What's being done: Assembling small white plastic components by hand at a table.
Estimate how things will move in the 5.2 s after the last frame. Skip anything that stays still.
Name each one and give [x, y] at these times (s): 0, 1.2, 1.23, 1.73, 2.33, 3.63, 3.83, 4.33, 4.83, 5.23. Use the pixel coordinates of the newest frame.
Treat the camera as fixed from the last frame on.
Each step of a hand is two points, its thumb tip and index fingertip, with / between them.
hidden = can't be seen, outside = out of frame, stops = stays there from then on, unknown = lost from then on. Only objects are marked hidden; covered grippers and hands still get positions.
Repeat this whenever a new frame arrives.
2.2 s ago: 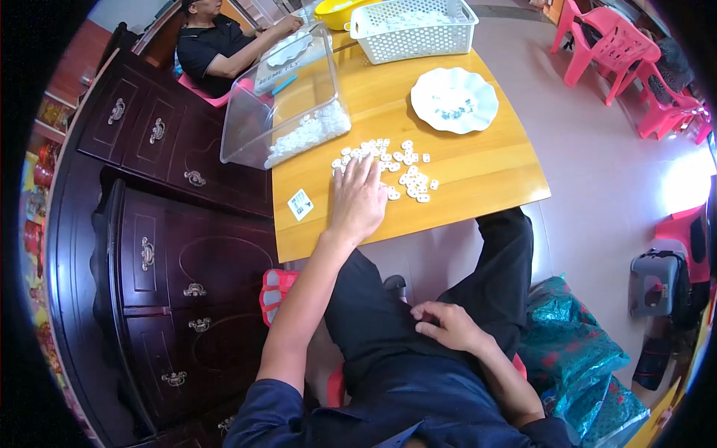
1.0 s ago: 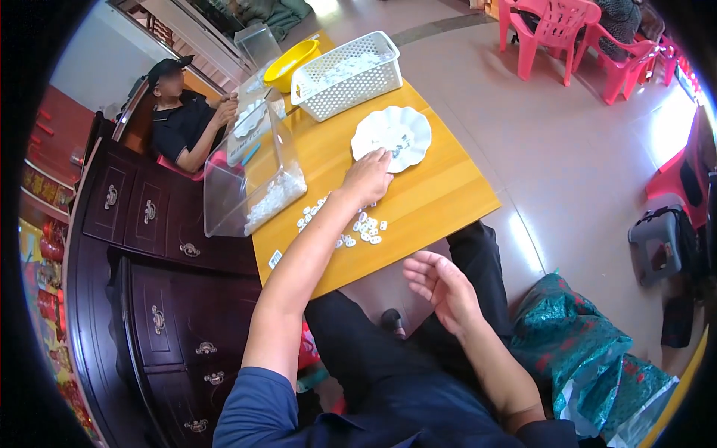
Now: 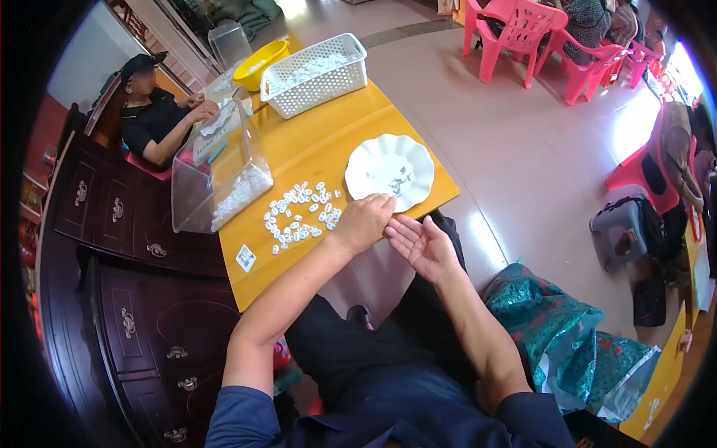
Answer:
white scalloped plate: [390, 172] [390, 181] [390, 181] [385, 184] [389, 185] [391, 186] [390, 186] [391, 187] [389, 185] [387, 170]
left hand: [388, 216]/[391, 202] [393, 230]/[400, 219] [393, 230]/[399, 219] [408, 252]/[411, 245] [377, 214]/[373, 194] [391, 225]/[385, 202] [393, 227]/[387, 201] [398, 240]/[395, 216] [395, 235]/[393, 221] [398, 207]/[392, 206]
right hand: [428, 216]/[398, 216] [418, 226]/[398, 228] [417, 226]/[397, 227] [411, 223]/[393, 221] [410, 224]/[391, 225] [410, 222]/[392, 219] [409, 221]/[394, 218] [409, 222]/[394, 217] [410, 221]/[400, 220] [418, 223]/[401, 225]

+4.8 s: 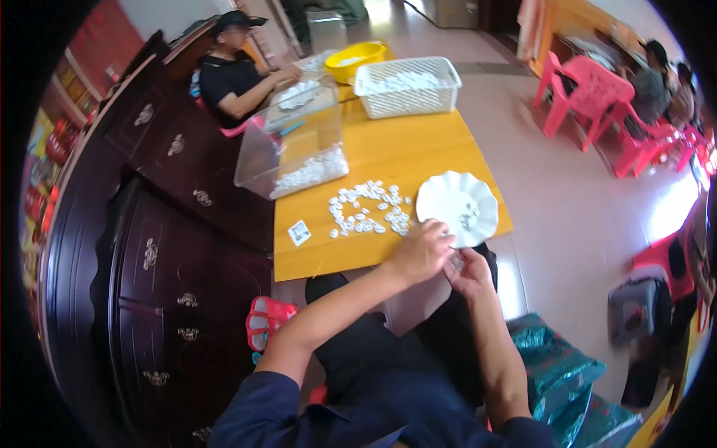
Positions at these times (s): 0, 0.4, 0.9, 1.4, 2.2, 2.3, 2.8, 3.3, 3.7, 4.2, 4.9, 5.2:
white scalloped plate: [457, 208] [455, 195] [447, 176] stops
bunch of small metal clips: hidden [462, 266] [439, 244] [408, 212] hidden hidden hidden hidden hidden hidden hidden hidden
left hand: [451, 253]/[453, 241] [458, 230]/[453, 228] [381, 228]/[383, 218] [375, 238]/[366, 216] [363, 239]/[353, 219] [363, 239]/[353, 218] [362, 241]/[352, 220] [368, 229]/[367, 217] [378, 222]/[379, 218] [377, 217]/[375, 218] [379, 210]/[377, 207] [394, 243]/[389, 240]
right hand: [462, 246]/[453, 243] [468, 250]/[453, 248] [447, 222]/[426, 219] [417, 192]/[394, 194] [386, 187]/[381, 190] [386, 187]/[381, 189] [388, 196]/[383, 187] [419, 212]/[414, 203] [421, 231]/[420, 227] [439, 213]/[439, 219] [417, 222]/[418, 220] [404, 244]/[401, 254]

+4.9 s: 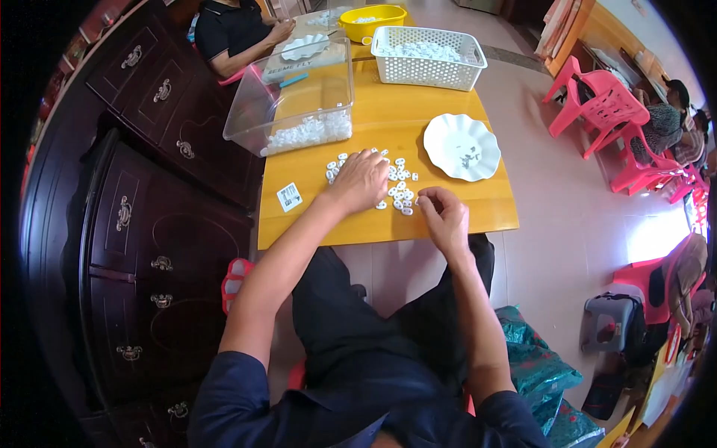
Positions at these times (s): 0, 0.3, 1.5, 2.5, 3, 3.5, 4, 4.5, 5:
small white plastic insert: hidden hidden hidden [429, 282] [430, 284] [429, 284] [428, 285] [441, 279] [446, 275]
left hand: [384, 179]/[382, 176] [398, 220]/[394, 216] [382, 256]/[381, 255] [420, 279]/[421, 276] [420, 280]/[421, 278] [424, 282]/[424, 281] [426, 284]/[426, 282] [418, 256]/[422, 248] [405, 216]/[407, 209]
right hand: [425, 200]/[425, 197] [408, 222]/[402, 232] [423, 199]/[429, 195] [432, 285]/[434, 281] [431, 286]/[433, 283] [430, 287]/[431, 284] [430, 287]/[431, 285] [442, 280]/[445, 276] [448, 278]/[449, 271]

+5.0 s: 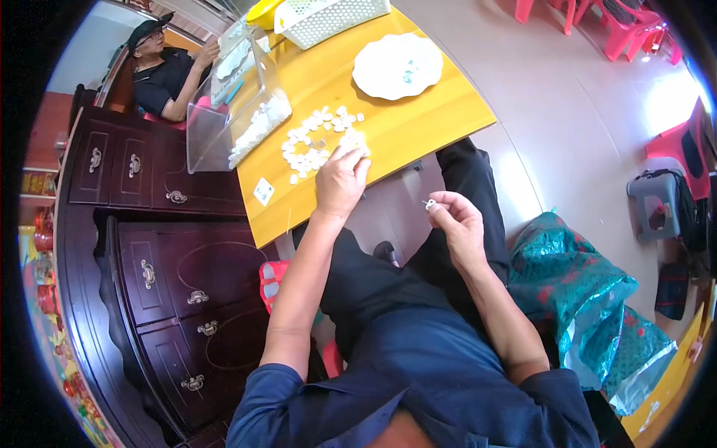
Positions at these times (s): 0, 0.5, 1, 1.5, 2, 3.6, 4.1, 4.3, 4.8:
small white plastic insert: [430, 204] [430, 207] [422, 211] [440, 202] [434, 205] [407, 222] [405, 219] [403, 225] [409, 219]
white oval plastic housing: hidden hidden [404, 204] [446, 240] [443, 252] [397, 222] [402, 220] [400, 225] [408, 220]
left hand: [365, 161]/[365, 153] [375, 171]/[375, 167] [401, 200]/[405, 196] [442, 236]/[445, 232] [439, 252]/[443, 244] [391, 219]/[398, 214] [399, 215]/[404, 212] [398, 219]/[404, 218] [415, 235]/[409, 207]
right hand: [433, 206]/[431, 198] [431, 210]/[431, 202] [423, 214]/[423, 207] [444, 202]/[442, 198] [437, 209]/[436, 204] [412, 225]/[412, 220] [408, 222]/[408, 221] [405, 225]/[406, 225] [414, 219]/[410, 222]

